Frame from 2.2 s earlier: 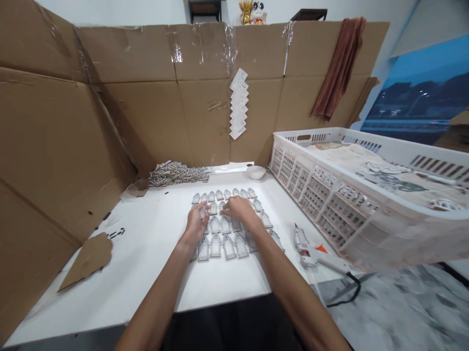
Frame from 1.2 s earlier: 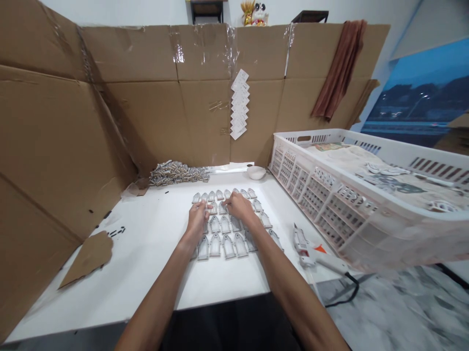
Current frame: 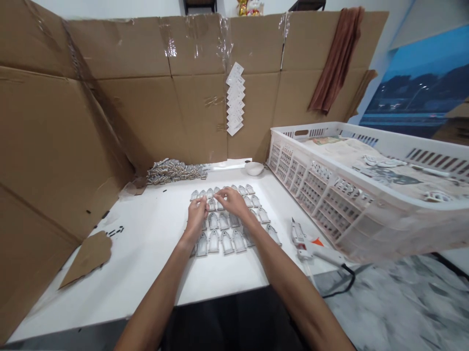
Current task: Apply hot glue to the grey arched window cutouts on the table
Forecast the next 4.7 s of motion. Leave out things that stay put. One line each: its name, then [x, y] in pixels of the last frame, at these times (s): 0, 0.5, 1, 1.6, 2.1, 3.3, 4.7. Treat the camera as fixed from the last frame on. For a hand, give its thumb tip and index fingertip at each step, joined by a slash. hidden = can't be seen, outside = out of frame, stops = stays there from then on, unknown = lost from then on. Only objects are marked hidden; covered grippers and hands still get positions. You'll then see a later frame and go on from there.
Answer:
stack of small translucent white panes: [203, 204] [202, 203] [203, 198] [200, 208] [200, 209] [195, 203] [176, 206]
left hand: [208, 193]/[206, 203] [207, 193]/[206, 203] [208, 191]/[207, 202] [199, 195]/[201, 200] [199, 199]/[201, 200] [200, 196]/[199, 197] [176, 198]/[180, 196]
right hand: [215, 196]/[214, 198] [209, 193]/[208, 196] [207, 190]/[207, 195] [213, 198]/[213, 199] [213, 199]/[214, 200] [213, 199]/[212, 199] [207, 204]/[207, 206]

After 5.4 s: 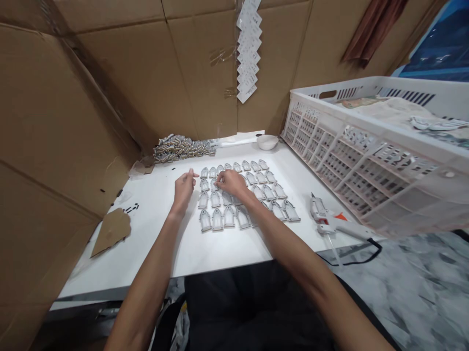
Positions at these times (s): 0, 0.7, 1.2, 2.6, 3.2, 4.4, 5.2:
left hand: [193, 169]/[198, 177] [198, 170]/[200, 180] [203, 177]/[202, 179] [202, 183]/[201, 185] [204, 183]/[203, 185] [199, 185]/[194, 176] [205, 184]/[203, 183]
right hand: [216, 183]/[217, 183] [211, 173]/[210, 177] [209, 177]/[209, 180] [218, 178]/[214, 176] [227, 158]/[216, 166] [229, 167]/[231, 163] [232, 166]/[226, 160]

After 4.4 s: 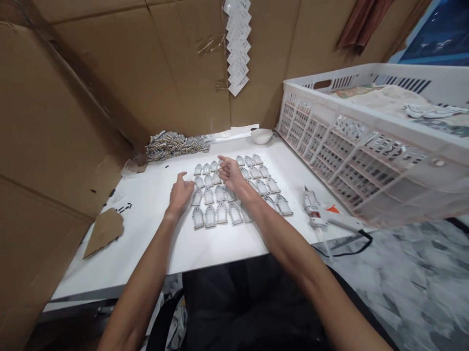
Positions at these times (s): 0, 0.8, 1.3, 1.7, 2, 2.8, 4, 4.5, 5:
left hand: [191, 183]/[186, 173] [198, 181]/[196, 180] [198, 182]/[196, 179] [201, 180]/[196, 180] [199, 180]/[197, 177] [195, 185]/[202, 181] [199, 183]/[199, 182] [199, 182]/[199, 182] [195, 181]/[195, 181]
right hand: [221, 164]/[223, 159] [224, 162]/[218, 156] [221, 164]/[217, 159] [221, 165]/[215, 161] [220, 166]/[213, 163] [221, 166]/[213, 163] [221, 166]/[213, 164] [216, 169]/[208, 169] [198, 179]/[194, 181]

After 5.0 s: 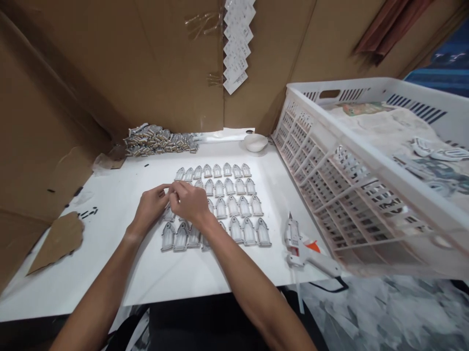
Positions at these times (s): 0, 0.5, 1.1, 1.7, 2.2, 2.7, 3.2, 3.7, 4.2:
stack of small translucent white panes: [166, 192] [160, 186] [162, 193] [143, 193] [142, 192] [144, 194] [145, 194] [146, 195] hidden
small translucent white pane: hidden hidden [176, 186] [203, 148] [242, 167] stops
left hand: [172, 193]/[173, 191] [169, 181]/[171, 175] [176, 188]/[176, 191] [139, 179]/[147, 181] [140, 184]/[146, 182] [143, 184]/[149, 182] stops
right hand: [173, 193]/[170, 194] [180, 184]/[177, 180] [171, 182]/[174, 184] [200, 150]/[206, 152] [237, 168]/[246, 170] [238, 168]/[244, 168] [238, 170]/[244, 169] [240, 171]/[244, 168] [241, 172]/[246, 167]

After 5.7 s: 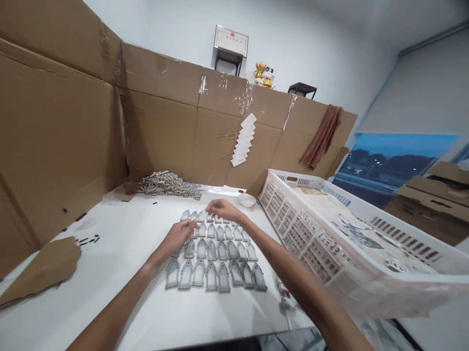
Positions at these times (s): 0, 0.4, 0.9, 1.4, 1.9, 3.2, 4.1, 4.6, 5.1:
stack of small translucent white panes: [188, 229] [183, 230] [182, 230] [181, 229] [183, 232] [178, 233] [178, 230] hidden hidden
left hand: [199, 220]/[199, 230] [187, 214]/[192, 225] [185, 215]/[190, 226] [184, 215]/[189, 225] [190, 225]/[190, 220] [187, 224]/[186, 224] [179, 217]/[185, 219] [183, 213]/[185, 220] [183, 214]/[185, 221]
right hand: [209, 210]/[209, 212] [242, 212]/[247, 218] [237, 217]/[239, 217] [237, 220]/[237, 220] [231, 211]/[229, 212] [231, 211]/[229, 213] [229, 214]/[228, 215] [229, 213]/[226, 212] [230, 221]/[228, 220]

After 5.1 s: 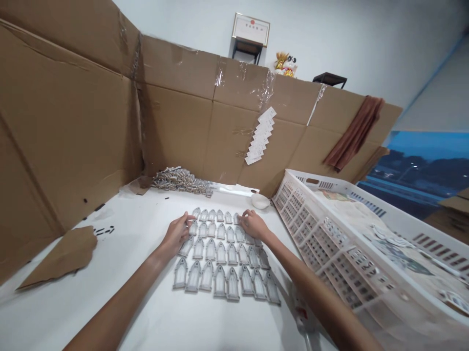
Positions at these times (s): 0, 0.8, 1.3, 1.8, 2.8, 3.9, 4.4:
stack of small translucent white panes: hidden hidden [202, 227] [183, 227] hidden hidden hidden
left hand: [192, 211]/[194, 218] [193, 211]/[195, 221] [207, 224]/[205, 236] [191, 218]/[190, 218] [183, 217]/[185, 216] [193, 227]/[186, 232] [196, 224]/[194, 228]
right hand: [240, 221]/[237, 219] [238, 220]/[236, 217] [207, 221]/[207, 225] [228, 207]/[225, 209] [231, 214]/[230, 216] [232, 214]/[230, 213] [230, 222]/[230, 222]

